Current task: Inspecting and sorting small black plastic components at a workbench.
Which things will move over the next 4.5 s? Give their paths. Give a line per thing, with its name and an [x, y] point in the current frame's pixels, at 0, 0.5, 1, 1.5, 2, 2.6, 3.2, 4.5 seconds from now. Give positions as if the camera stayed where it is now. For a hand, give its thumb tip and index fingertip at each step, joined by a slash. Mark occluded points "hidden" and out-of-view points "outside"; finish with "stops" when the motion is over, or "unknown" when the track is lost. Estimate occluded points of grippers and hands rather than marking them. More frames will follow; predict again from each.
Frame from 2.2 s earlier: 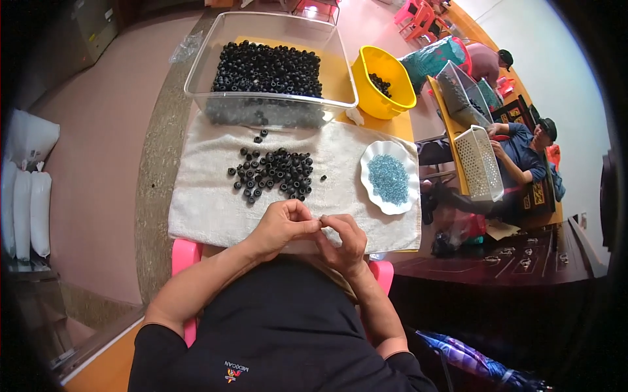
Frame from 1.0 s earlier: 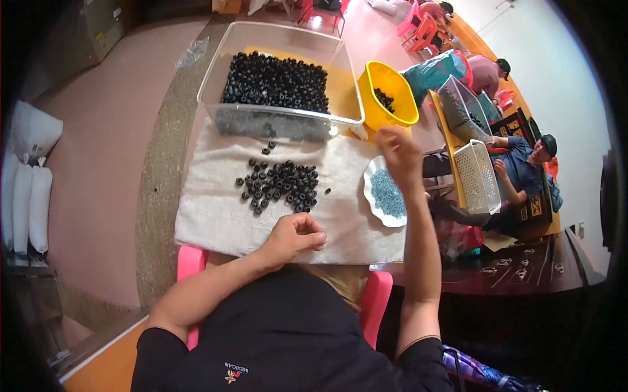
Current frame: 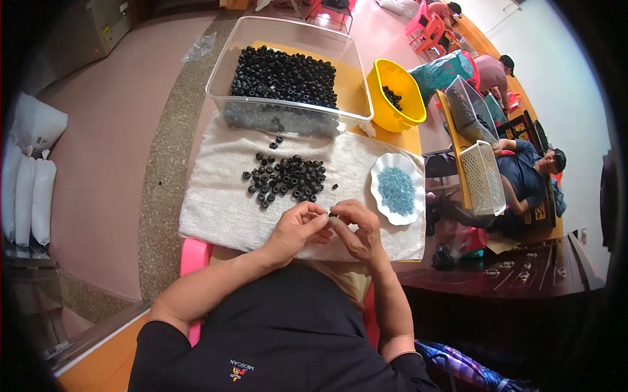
black plastic round cap: [332, 215] [330, 222] [328, 228] [329, 229] [329, 229] [330, 230] hidden [329, 231]
right hand: [333, 222]/[334, 211] [328, 235]/[334, 220] [338, 233]/[344, 222] [380, 214]/[385, 203] [379, 213]/[384, 202] [380, 213]/[381, 208] [383, 215]/[383, 210] [391, 211]/[394, 205]

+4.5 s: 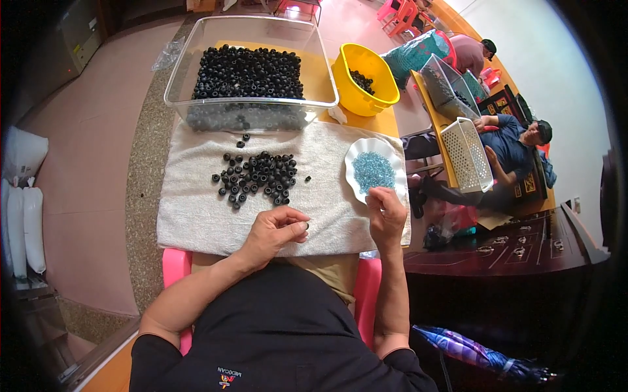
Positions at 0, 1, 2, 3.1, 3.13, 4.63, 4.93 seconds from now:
black plastic round cap: [306, 225] [309, 223] [310, 225] hidden hidden [313, 234] [313, 243]
left hand: [302, 225]/[306, 221] [307, 225]/[309, 226] [307, 226]/[309, 229] [306, 227]/[305, 227] [306, 227]/[305, 227] [308, 233]/[311, 230] [310, 244]/[309, 236]
right hand: [371, 198]/[372, 191] [315, 227]/[318, 221] [314, 232]/[313, 227] [316, 231]/[315, 226] [317, 231]/[316, 226] [316, 237]/[316, 233] [317, 246]/[316, 241]

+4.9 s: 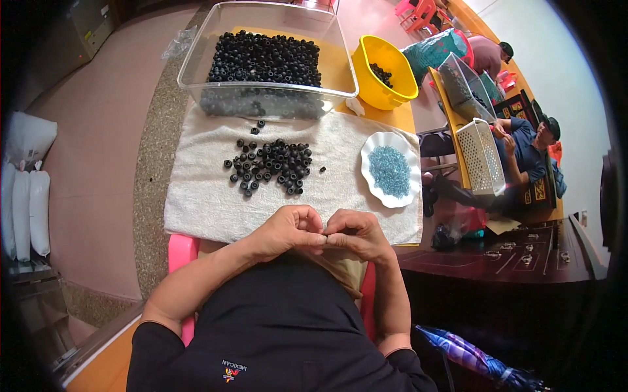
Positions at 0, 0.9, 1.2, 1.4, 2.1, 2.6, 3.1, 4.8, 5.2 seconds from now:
black plastic round cap: [325, 236] [323, 222] stops
small black plastic insert: [322, 170] [321, 171] [317, 173] [317, 179] [319, 206] [323, 217] hidden hidden hidden
left hand: [322, 237]/[321, 228] [320, 224]/[317, 220] [321, 225]/[316, 219] [321, 225]/[316, 220] [317, 220]/[324, 211] [319, 229]/[326, 220] [320, 231]/[322, 224] [322, 225]/[319, 220] [321, 229]/[317, 221]
right hand: [329, 239]/[328, 234] [329, 175]/[328, 168] [322, 177]/[321, 171] [325, 180]/[323, 174] [324, 211]/[325, 204] [327, 224]/[327, 218] [331, 233]/[330, 227] [324, 234]/[326, 218] [324, 234]/[327, 218]

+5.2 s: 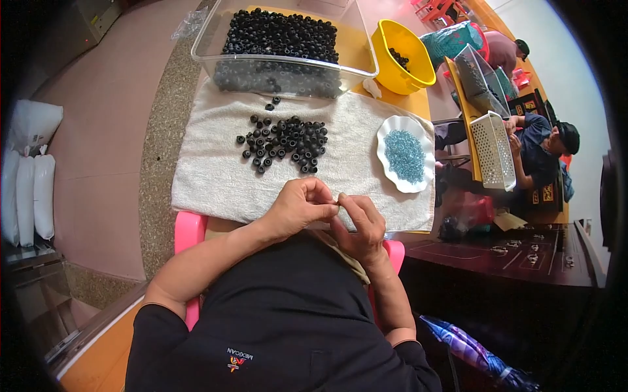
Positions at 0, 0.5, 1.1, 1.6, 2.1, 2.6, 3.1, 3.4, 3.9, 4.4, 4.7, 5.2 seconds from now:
black plastic round cap: hidden hidden hidden hidden hidden [329, 139] [335, 138] [335, 140] [334, 150] [332, 160] [331, 167] [331, 167]
black plastic round cap: hidden hidden hidden hidden hidden hidden hidden hidden hidden hidden [319, 129] [338, 147]
right hand: [336, 215]/[341, 198] [335, 216]/[344, 191] [388, 160]/[390, 150] [408, 88]/[412, 76] [337, 147]/[331, 132] [335, 147]/[333, 136] [338, 146]/[336, 133] [339, 149]/[336, 139] [331, 140]/[326, 128] [323, 138]/[325, 132] [323, 136]/[322, 130] [353, 144]/[354, 139]

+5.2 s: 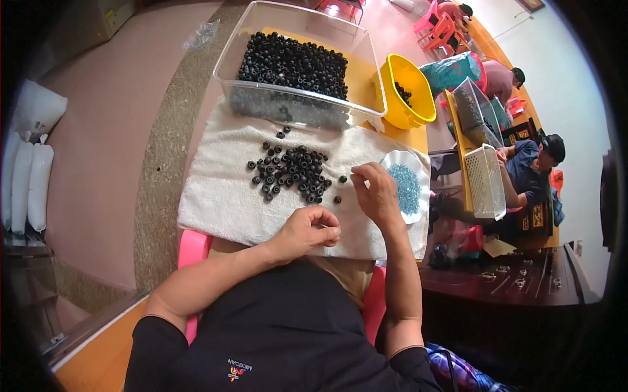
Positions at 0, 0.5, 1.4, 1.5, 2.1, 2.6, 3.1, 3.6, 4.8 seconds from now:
black plastic round cap: [338, 199] [338, 199] [341, 206] [341, 215] [339, 222] [340, 225] hidden hidden hidden
left hand: [337, 230]/[337, 227] [337, 229]/[335, 227] [337, 227]/[336, 224] [335, 221]/[334, 218] [333, 219]/[330, 216] [333, 222]/[333, 219] [334, 226]/[336, 222] [334, 225]/[335, 220] [335, 229]/[338, 227]
right hand: [356, 177]/[357, 172] [358, 194]/[357, 186] [341, 214]/[343, 201] [342, 223]/[344, 209] [334, 231]/[339, 216] [337, 231]/[342, 221] [353, 222]/[356, 215] [361, 205]/[356, 196] [343, 227]/[342, 228]

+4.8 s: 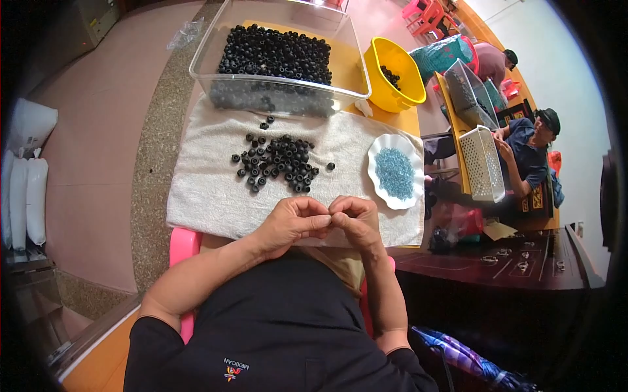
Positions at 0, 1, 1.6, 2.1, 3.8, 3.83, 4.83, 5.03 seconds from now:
left hand: [325, 218]/[328, 216] [320, 208]/[322, 204] [326, 218]/[328, 215] [322, 213]/[325, 212] [327, 218]/[326, 214] [326, 218]/[326, 214] [328, 217]/[326, 213] [326, 214]/[328, 203]
right hand: [332, 216]/[333, 217] [329, 220]/[326, 209] [332, 219]/[332, 219] [325, 220]/[328, 212] [316, 179]/[317, 169] [316, 179]/[318, 169] [325, 184]/[322, 177] [331, 194]/[329, 187]

